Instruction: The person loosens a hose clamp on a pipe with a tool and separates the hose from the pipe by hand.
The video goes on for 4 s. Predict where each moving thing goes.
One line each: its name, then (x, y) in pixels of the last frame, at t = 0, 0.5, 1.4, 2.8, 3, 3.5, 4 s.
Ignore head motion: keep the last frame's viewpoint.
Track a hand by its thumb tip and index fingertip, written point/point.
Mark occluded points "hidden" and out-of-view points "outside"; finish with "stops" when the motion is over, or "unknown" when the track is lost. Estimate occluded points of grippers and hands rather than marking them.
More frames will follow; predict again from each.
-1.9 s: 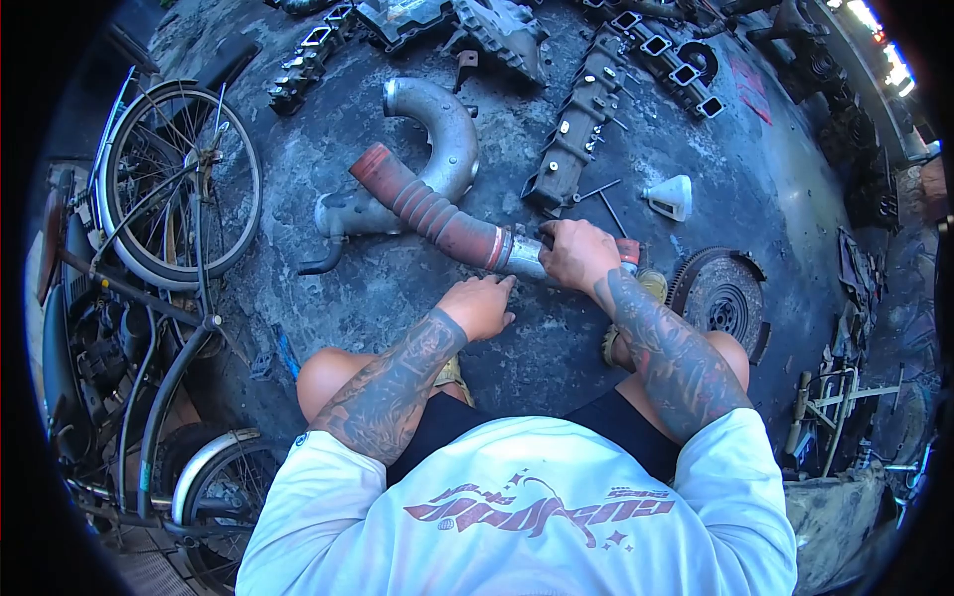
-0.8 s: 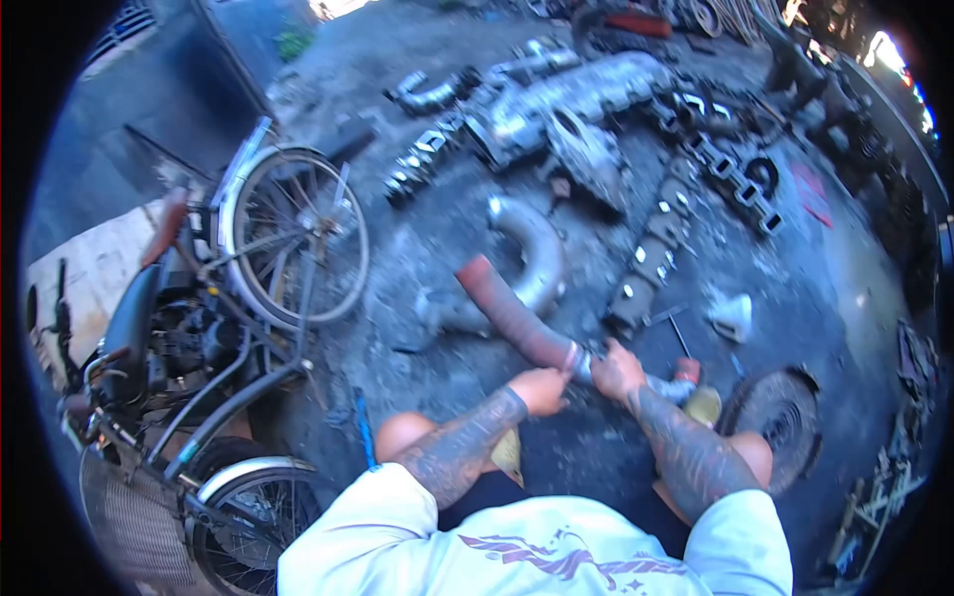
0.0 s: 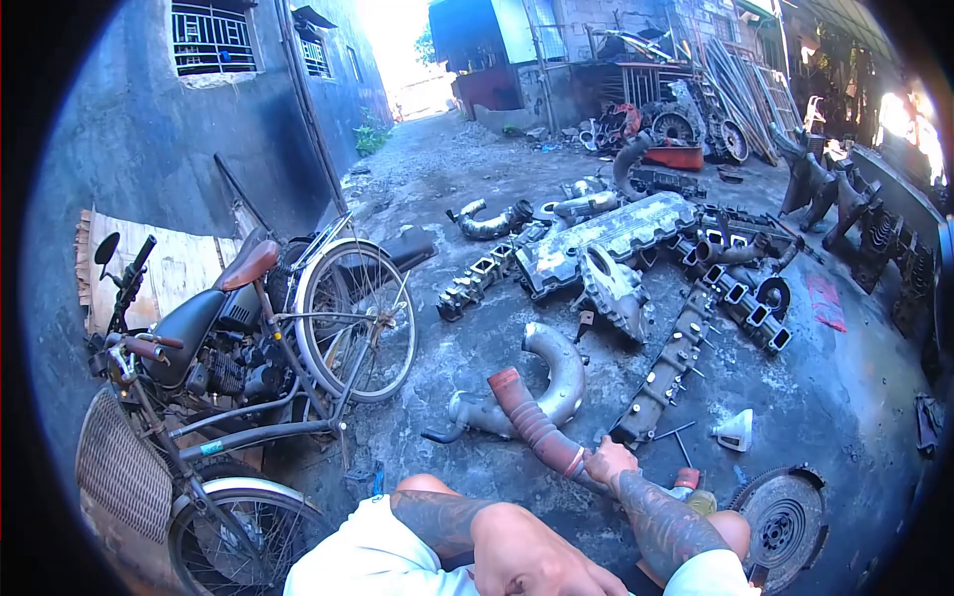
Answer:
left hand: outside outside/(580, 588) (551, 576)/(579, 554) (557, 503)/(562, 480) stops

